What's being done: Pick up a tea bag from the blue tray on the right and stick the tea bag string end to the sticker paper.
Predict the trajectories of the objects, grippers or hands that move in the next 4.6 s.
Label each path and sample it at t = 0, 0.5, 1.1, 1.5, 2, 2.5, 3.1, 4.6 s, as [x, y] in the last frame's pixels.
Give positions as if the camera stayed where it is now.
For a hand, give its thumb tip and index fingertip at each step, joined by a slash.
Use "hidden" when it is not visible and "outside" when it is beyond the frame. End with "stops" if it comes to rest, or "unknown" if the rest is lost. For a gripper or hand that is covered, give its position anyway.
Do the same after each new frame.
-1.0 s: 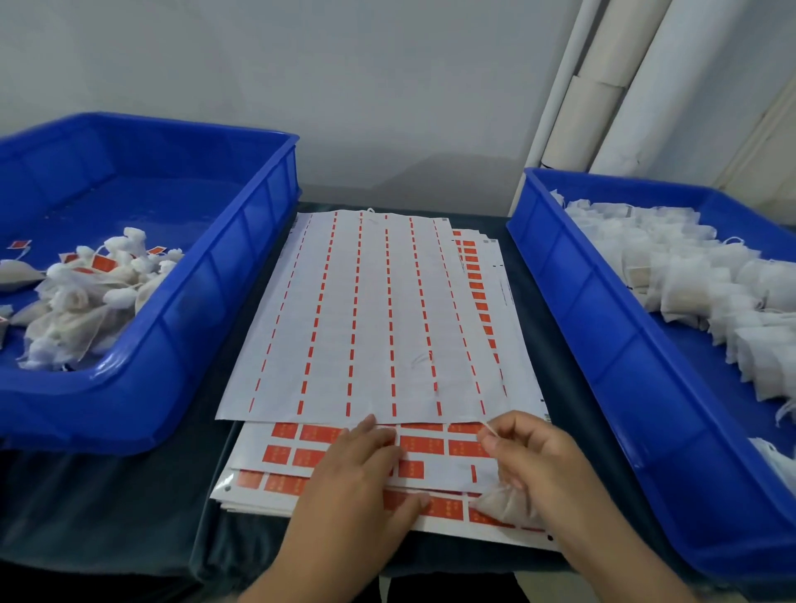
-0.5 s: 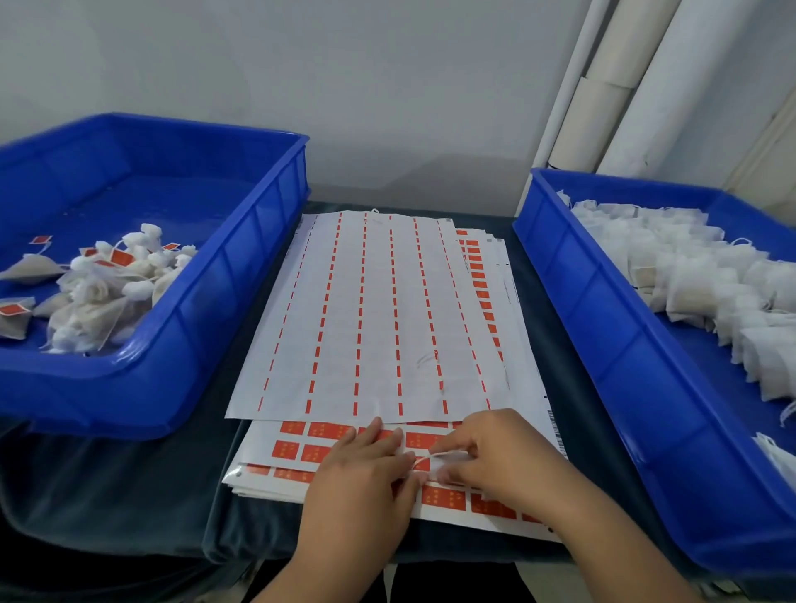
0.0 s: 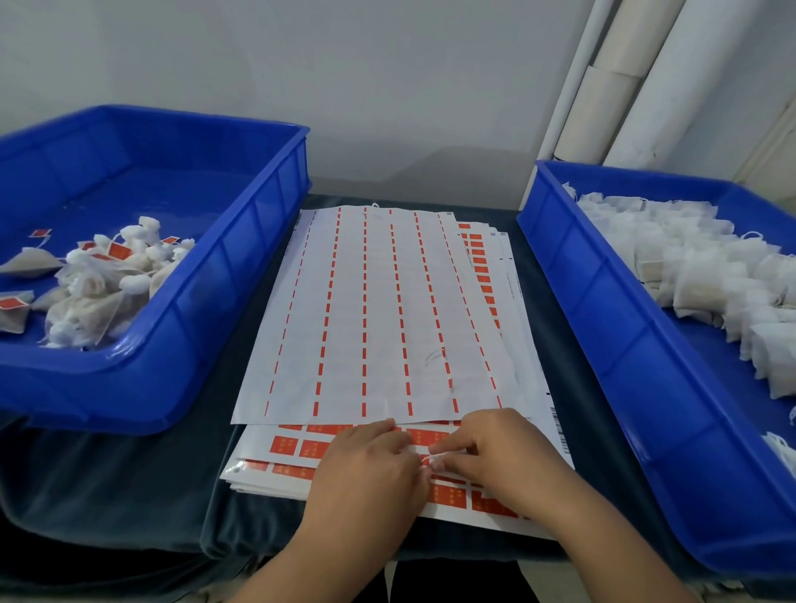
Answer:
white tea bag with string: hidden hidden [503, 486] [476, 443] [409, 432] [423, 434] [425, 443] [404, 420]
red sticker label with white back: [424, 461] [416, 462] [394, 437] [370, 397] [401, 351] [415, 364] [433, 383] [427, 352]
left hand: [444, 452]/[436, 431] [443, 445]/[432, 420] [396, 431]/[400, 432] [353, 386]/[365, 395] [390, 342]/[408, 349] [402, 366]/[423, 366] [415, 371]/[432, 375] [422, 347]/[423, 350]
right hand: [425, 455]/[420, 436] [423, 455]/[418, 435] [444, 423]/[441, 436] [455, 376]/[435, 396] [402, 359]/[401, 349] [419, 343]/[425, 330] [421, 351]/[424, 335] [426, 335]/[442, 296]

